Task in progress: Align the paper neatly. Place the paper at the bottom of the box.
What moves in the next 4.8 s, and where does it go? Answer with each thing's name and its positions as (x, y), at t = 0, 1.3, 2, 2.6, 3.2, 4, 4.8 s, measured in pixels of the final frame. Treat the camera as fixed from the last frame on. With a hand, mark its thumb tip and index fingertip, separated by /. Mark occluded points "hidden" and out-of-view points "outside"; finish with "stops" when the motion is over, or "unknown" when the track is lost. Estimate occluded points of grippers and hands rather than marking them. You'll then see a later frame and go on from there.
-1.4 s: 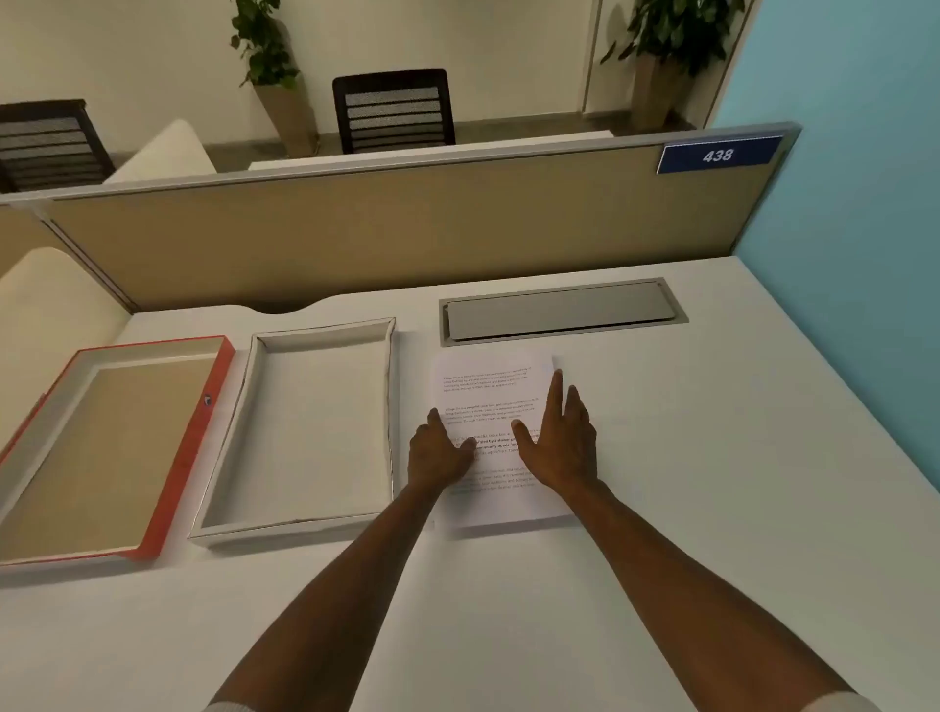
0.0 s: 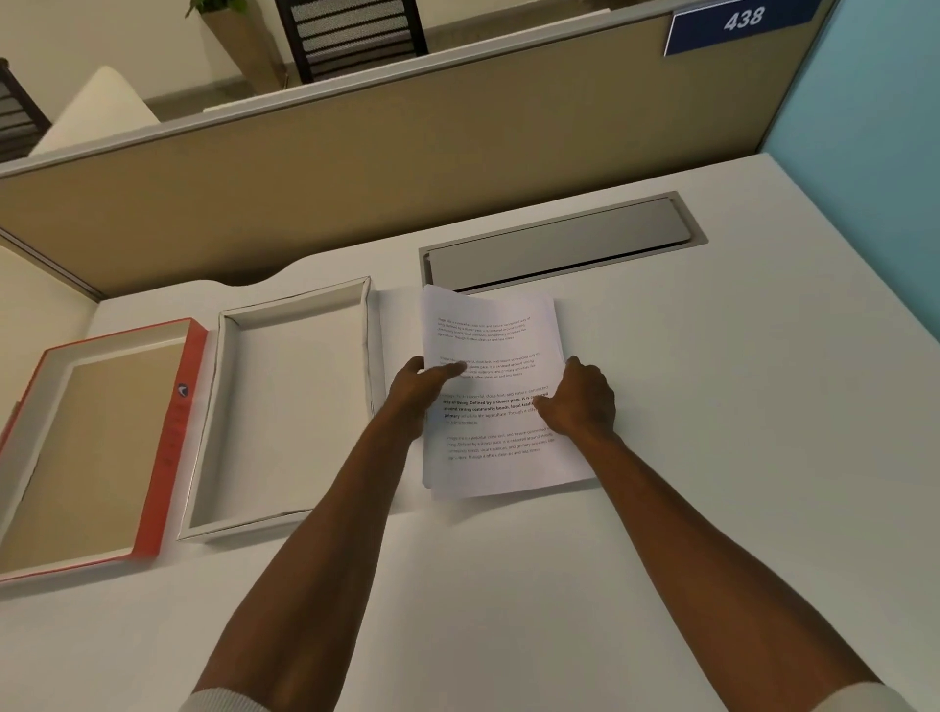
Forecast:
stack of printed white paper: (496, 391) (491, 355) (498, 343) (494, 344) (500, 349) (505, 343) (273, 372)
left hand: (463, 366)/(444, 363) (448, 340)/(449, 326) (432, 322)/(380, 279) (404, 282)/(397, 286) (425, 370)/(414, 335) (424, 380)/(423, 360) (205, 363)/(203, 353)
right hand: (531, 400)/(567, 375) (551, 299)/(544, 293) (587, 272)/(578, 263) (583, 249)/(570, 268) (561, 345)/(579, 316) (565, 374)/(575, 352) (330, 348)/(335, 346)

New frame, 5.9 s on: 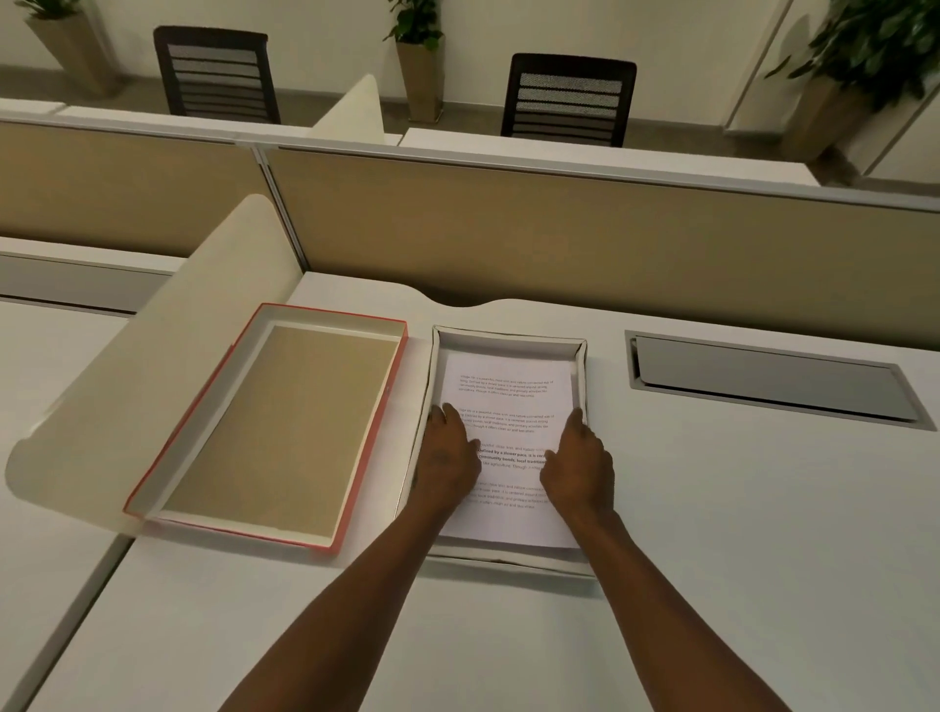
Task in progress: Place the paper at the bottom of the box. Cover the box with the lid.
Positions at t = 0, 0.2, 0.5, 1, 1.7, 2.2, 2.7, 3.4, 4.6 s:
red-edged box lid: (282, 423) (282, 423) (282, 423) (282, 423) (304, 422) (316, 435) (314, 406) (390, 395) (508, 434)
left hand: (474, 442)/(445, 407) (472, 443)/(445, 405) (450, 431)/(424, 401) (258, 454)/(216, 423) (224, 447)/(181, 410) (191, 446)/(194, 427) (227, 369)/(226, 353) (276, 353)/(285, 373) (440, 462)/(410, 432)
right hand: (544, 459)/(569, 420) (537, 464)/(548, 454) (491, 447)/(500, 434) (340, 531)/(346, 478) (347, 541)/(359, 486) (347, 570)/(368, 488) (292, 363)/(320, 367) (392, 331)/(390, 326) (591, 465)/(595, 455)

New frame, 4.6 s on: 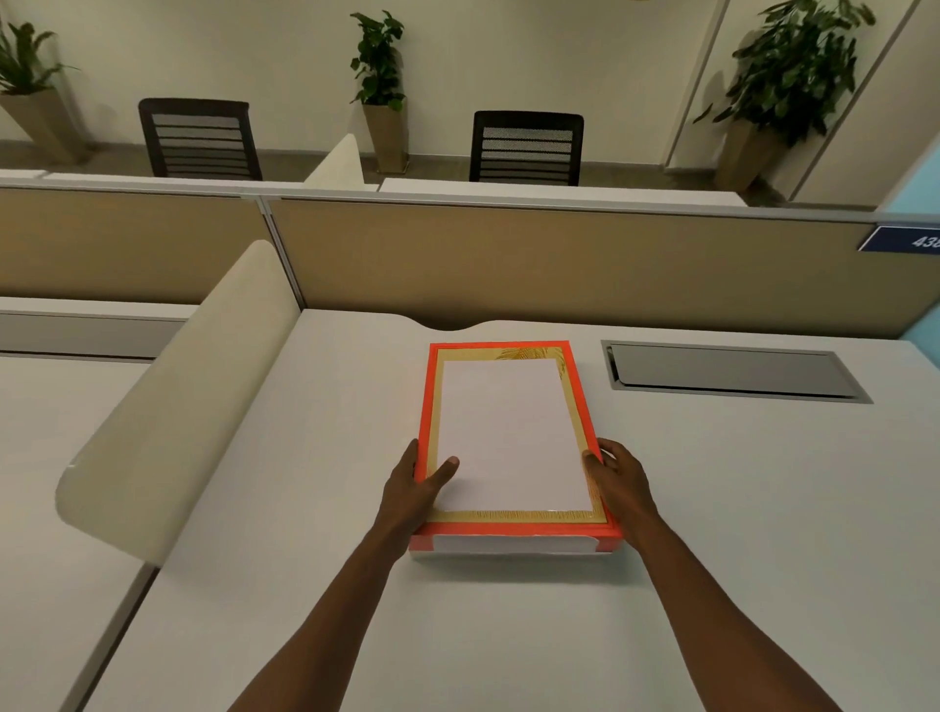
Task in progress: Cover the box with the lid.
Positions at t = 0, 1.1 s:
left hand: (455, 458)/(422, 439) (448, 502)/(413, 467)
right hand: (587, 452)/(589, 444) (579, 503)/(594, 471)

